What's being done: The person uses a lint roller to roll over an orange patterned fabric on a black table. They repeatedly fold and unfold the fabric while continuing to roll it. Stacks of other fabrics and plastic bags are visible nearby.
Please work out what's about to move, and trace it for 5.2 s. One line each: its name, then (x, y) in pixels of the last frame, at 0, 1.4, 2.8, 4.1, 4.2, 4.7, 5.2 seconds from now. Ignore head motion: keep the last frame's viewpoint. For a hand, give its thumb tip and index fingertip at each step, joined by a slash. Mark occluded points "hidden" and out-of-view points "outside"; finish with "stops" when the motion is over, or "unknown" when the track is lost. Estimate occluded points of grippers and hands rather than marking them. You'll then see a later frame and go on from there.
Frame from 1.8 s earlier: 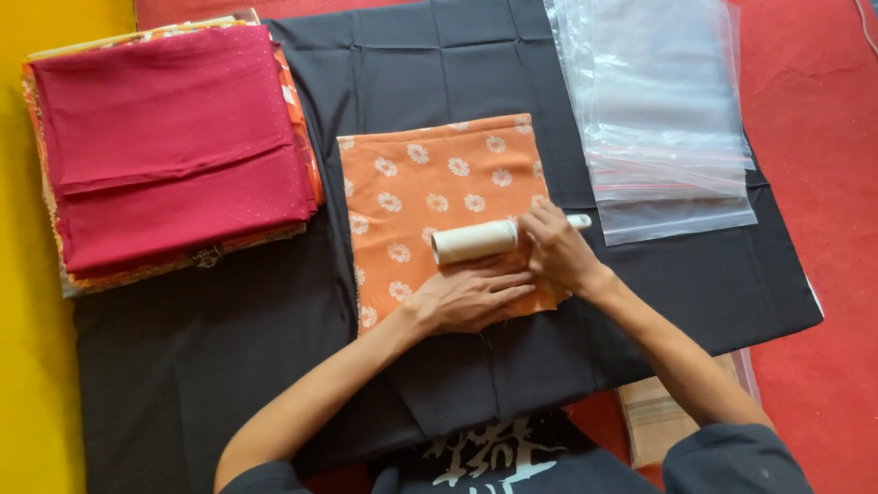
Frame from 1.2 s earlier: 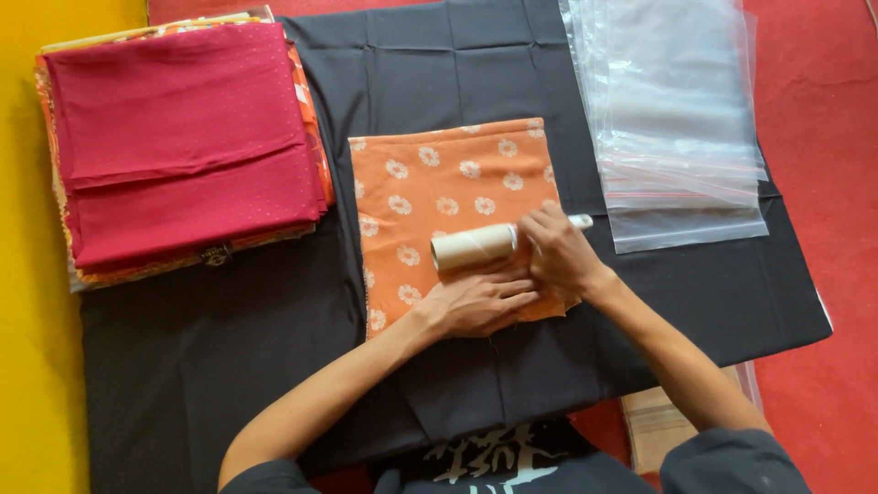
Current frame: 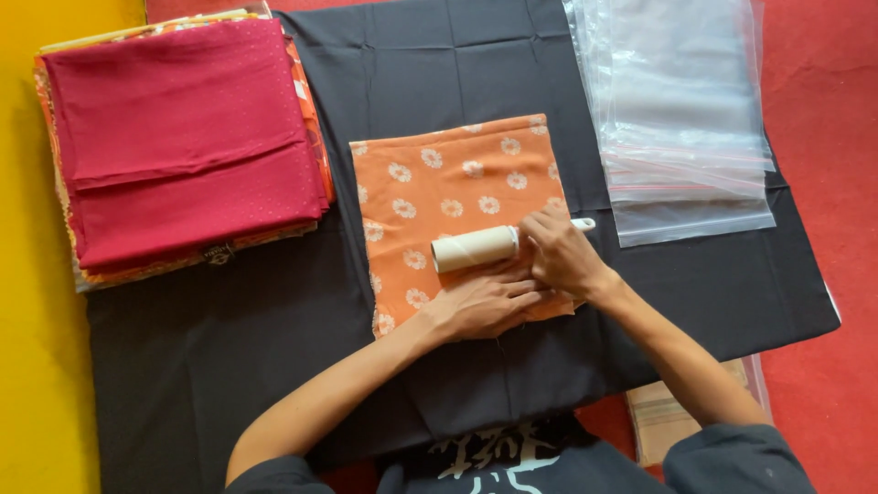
white lint roller: (498, 246) (426, 212) (441, 201) (535, 133) (537, 128) (533, 147) (561, 204)
orange floral fabric: (460, 221) (463, 238) (469, 235) (465, 244) (466, 243) (462, 236) (468, 249)
left hand: (545, 315)/(555, 294) (544, 323)/(557, 299) (543, 327)/(564, 299) (560, 290)/(585, 259) (560, 290)/(585, 260) (556, 288)/(581, 258) (562, 306)/(584, 274)
right hand: (534, 242)/(527, 244) (463, 213)/(459, 215) (470, 208)/(472, 206) (570, 137)/(561, 138) (569, 134)/(561, 134) (570, 149)/(560, 153) (596, 201)/(588, 200)

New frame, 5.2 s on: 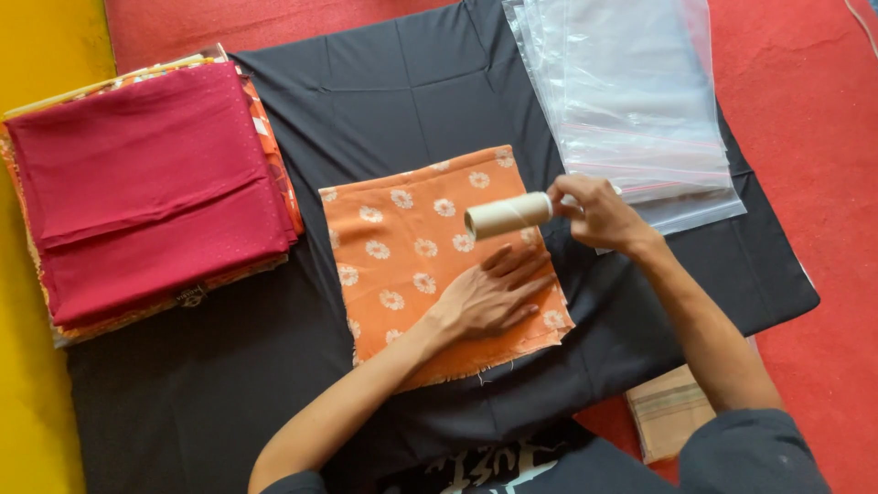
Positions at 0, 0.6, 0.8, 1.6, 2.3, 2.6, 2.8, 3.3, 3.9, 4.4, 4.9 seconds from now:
white lint roller: (530, 210) (506, 175) (509, 204) (499, 170) (444, 150) (464, 223) (451, 186) (461, 215) (461, 219) (419, 211) (379, 171)
left hand: (539, 310)/(557, 277) (540, 307)/(558, 273) (539, 307)/(556, 274) (538, 306)/(554, 275) (506, 313)/(523, 278) (503, 314)/(520, 277) (504, 314)/(519, 280) (505, 316)/(516, 280) (505, 317)/(518, 281) (504, 313)/(515, 283) (507, 309)/(520, 275)
right hand: (563, 204)/(554, 204) (546, 178)/(535, 179) (544, 200)/(536, 203) (532, 177)/(525, 179) (474, 157)/(473, 156) (492, 230)/(496, 223) (478, 188)/(482, 188) (499, 212)/(485, 212) (497, 221)/(490, 218) (456, 212)/(447, 205) (406, 177)/(410, 172)

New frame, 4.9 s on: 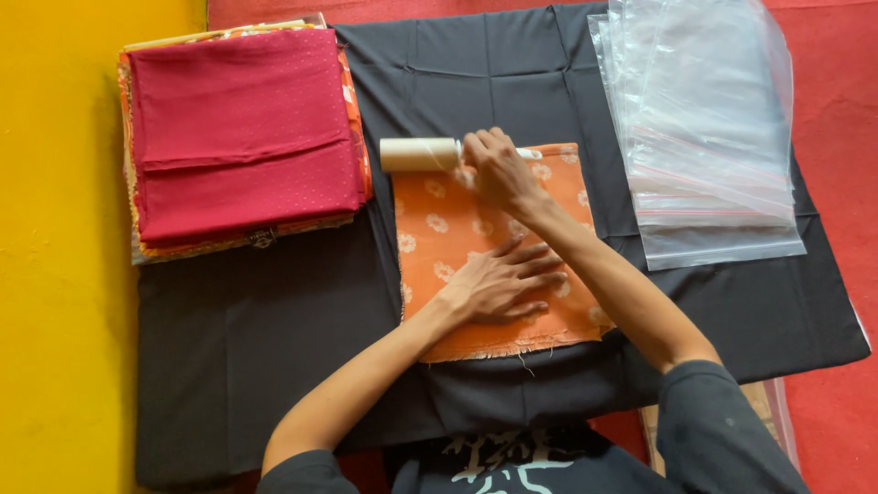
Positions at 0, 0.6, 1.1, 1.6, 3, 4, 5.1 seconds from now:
white lint roller: (442, 155) (447, 162) (451, 154) (463, 184) (611, 269) (693, 245) (693, 245)
orange floral fabric: (494, 244) (496, 243) (496, 244) (499, 246) (521, 268) (505, 238) (515, 302)
left hand: (548, 308)/(566, 278) (548, 305)/(565, 278) (550, 307)/(568, 274) (552, 310)/(560, 280) (535, 256)/(511, 192) (469, 304)/(453, 299) (442, 361)/(453, 354)
right hand: (466, 166)/(472, 161) (475, 171)/(477, 168) (475, 162)/(476, 158) (482, 194)/(488, 190) (550, 276)/(552, 276) (562, 327)/(565, 286) (606, 327)/(586, 332)

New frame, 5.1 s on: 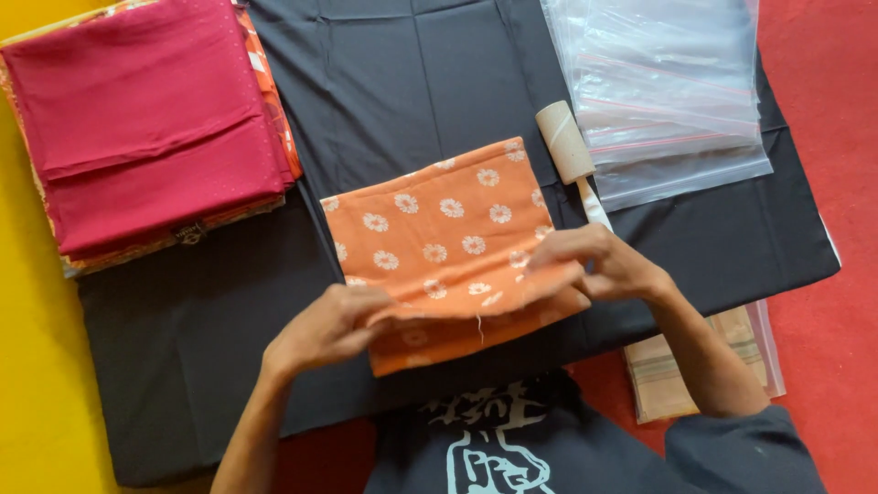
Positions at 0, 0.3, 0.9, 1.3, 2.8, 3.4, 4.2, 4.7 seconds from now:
white lint roller: (575, 162) (575, 162) (575, 162) (575, 162) (575, 162) (575, 162) (493, 193) (477, 204)
orange floral fabric: (446, 254) (450, 256) (418, 166) (417, 164) (421, 136) (415, 137) (402, 145) (398, 152)
left hand: (385, 324)/(397, 315) (391, 287)/(371, 270) (328, 101)/(282, 47) (383, 199)/(380, 155) (317, 34)/outside (396, 136)/(392, 96) (498, 182)/(517, 164) (487, 178)/(515, 160)
right hand: (548, 267)/(528, 275) (534, 212)/(528, 218) (474, 97)/(471, 36) (476, 180)/(465, 143) (475, 33)/outside (474, 153)/(481, 98) (561, 205)/(551, 214) (569, 220)/(561, 225)

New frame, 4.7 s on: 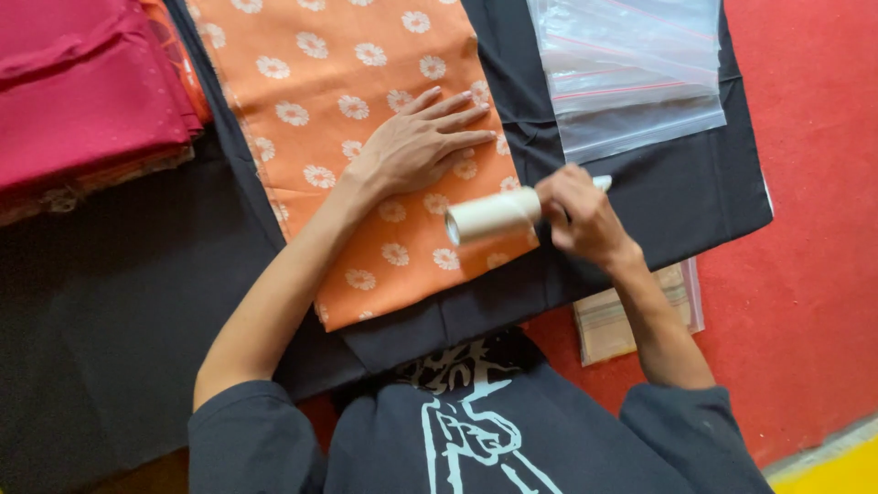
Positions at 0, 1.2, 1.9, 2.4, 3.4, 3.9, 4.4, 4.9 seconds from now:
white lint roller: (516, 210) (517, 193) (514, 173) (517, 204) (523, 254) (522, 217) (513, 176) (474, 216)
orange floral fabric: (365, 123) (374, 119) (376, 114) (374, 116) (371, 107) (376, 105) (377, 108) (370, 103)
left hand: (465, 153)/(495, 133) (478, 151)/(496, 136) (481, 148)/(497, 134) (478, 148)/(491, 136) (478, 150)/(491, 135) (466, 136)/(475, 133) (472, 138)/(476, 134) (448, 148)/(465, 128)
right hand: (553, 199)/(546, 205) (549, 180)/(546, 196) (545, 164)/(542, 175) (550, 192)/(544, 205) (555, 240)/(554, 253) (556, 206)/(550, 222) (544, 171)/(541, 182) (500, 202)/(503, 217)

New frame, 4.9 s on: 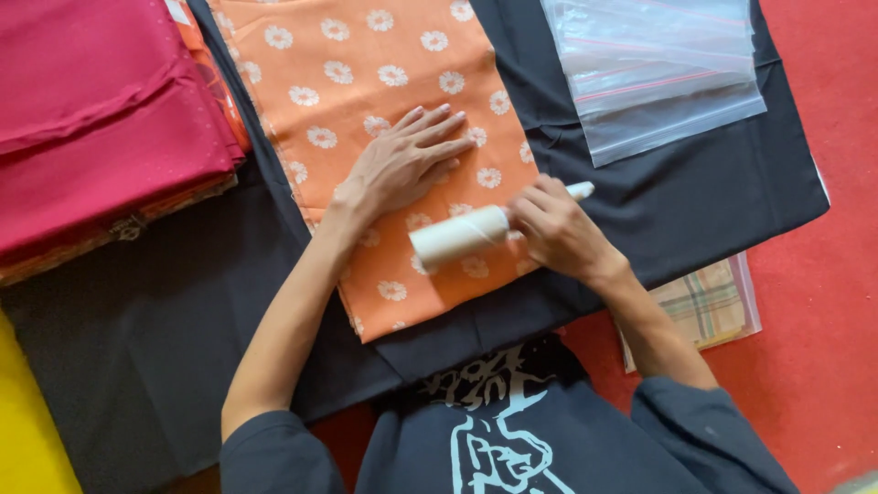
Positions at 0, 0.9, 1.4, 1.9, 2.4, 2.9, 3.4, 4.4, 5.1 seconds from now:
white lint roller: (484, 228) (478, 258) (467, 221) (457, 215) (469, 249) (487, 288) (484, 279) (407, 243) (410, 263)
left hand: (458, 162)/(473, 141) (454, 159)/(469, 142) (458, 161)/(471, 141) (459, 161)/(470, 142) (457, 159)/(471, 140) (459, 161)/(473, 143) (458, 164)/(471, 144) (425, 149)/(438, 143) (428, 157)/(433, 153)
right hand: (512, 212)/(517, 226) (515, 240)/(508, 247) (504, 211)/(497, 213) (489, 201)/(484, 206) (506, 233)/(499, 243) (522, 268)/(515, 277) (522, 261)/(511, 268) (443, 226)/(448, 239) (453, 246)/(445, 258)

